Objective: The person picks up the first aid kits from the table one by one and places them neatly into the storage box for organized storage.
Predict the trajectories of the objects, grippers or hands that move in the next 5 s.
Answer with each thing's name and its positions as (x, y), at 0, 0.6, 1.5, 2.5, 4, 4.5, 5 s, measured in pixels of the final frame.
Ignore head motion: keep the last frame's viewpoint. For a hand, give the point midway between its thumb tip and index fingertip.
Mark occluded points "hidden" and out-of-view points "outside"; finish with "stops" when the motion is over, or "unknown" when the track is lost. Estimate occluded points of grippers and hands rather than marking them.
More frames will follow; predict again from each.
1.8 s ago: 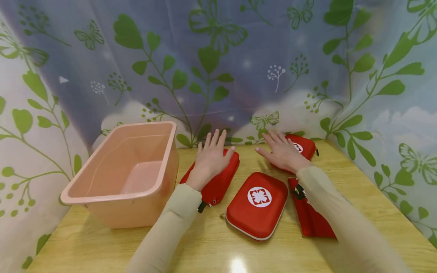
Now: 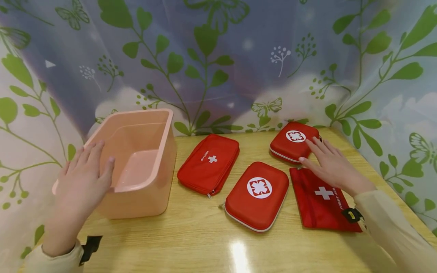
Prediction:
left hand: (115, 148) (78, 164) (74, 171) stops
right hand: (299, 150) (305, 157) (310, 181) (307, 178) (324, 178) (329, 182) (328, 177)

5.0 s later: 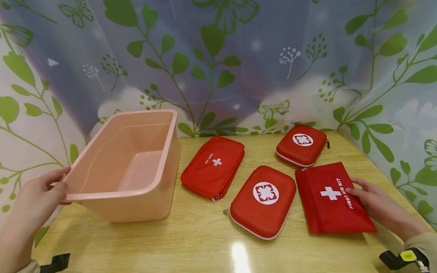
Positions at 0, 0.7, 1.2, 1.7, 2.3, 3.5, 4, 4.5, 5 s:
flat red first aid pouch: (333, 198) (332, 181) (323, 164) (317, 154) (315, 143) (304, 128) (298, 124) (292, 120) (284, 118)
right hand: (337, 182) (337, 165) (331, 152) (328, 142) (328, 132) (321, 115) (316, 112) (310, 108) (302, 107)

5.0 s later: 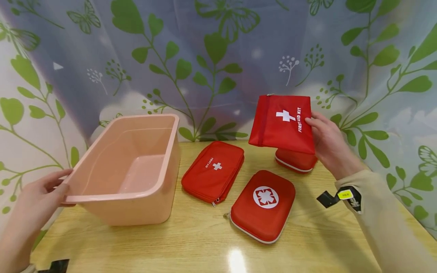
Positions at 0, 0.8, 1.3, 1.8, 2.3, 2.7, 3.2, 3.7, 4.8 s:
flat red first aid pouch: (283, 123) (269, 121) (258, 121) (251, 120) (242, 120) (238, 121) (232, 123) (225, 122) (211, 125)
right hand: (301, 113) (287, 112) (277, 111) (271, 110) (263, 111) (258, 111) (252, 113) (248, 112) (234, 113)

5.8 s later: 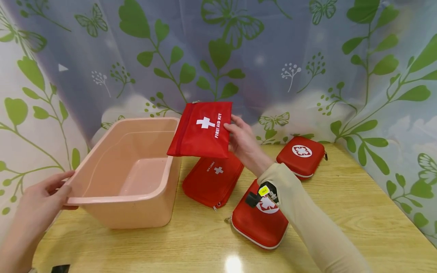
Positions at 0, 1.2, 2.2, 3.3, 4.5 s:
flat red first aid pouch: (203, 130) (189, 130) (178, 128) (171, 132) (156, 139)
right hand: (225, 119) (212, 118) (202, 116) (193, 117) (174, 122)

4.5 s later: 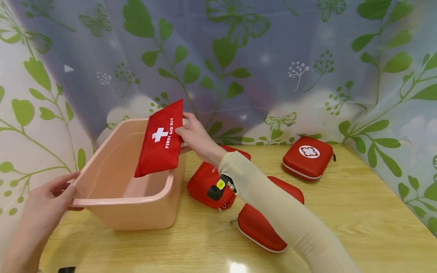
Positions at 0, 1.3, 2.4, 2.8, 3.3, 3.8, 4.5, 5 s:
flat red first aid pouch: (161, 140) (148, 161) (150, 182) stops
right hand: (179, 122) (161, 134) (172, 145) unknown

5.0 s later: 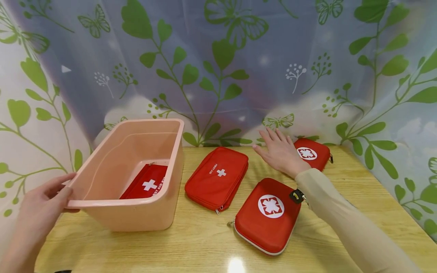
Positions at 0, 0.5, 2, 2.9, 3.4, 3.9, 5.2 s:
small red hard-shell first aid case: (307, 158) (307, 158) (304, 158) (302, 161) (304, 167) (306, 169) hidden
right hand: (254, 138) (271, 140) (293, 156) (299, 161) (302, 167) (303, 163) unknown

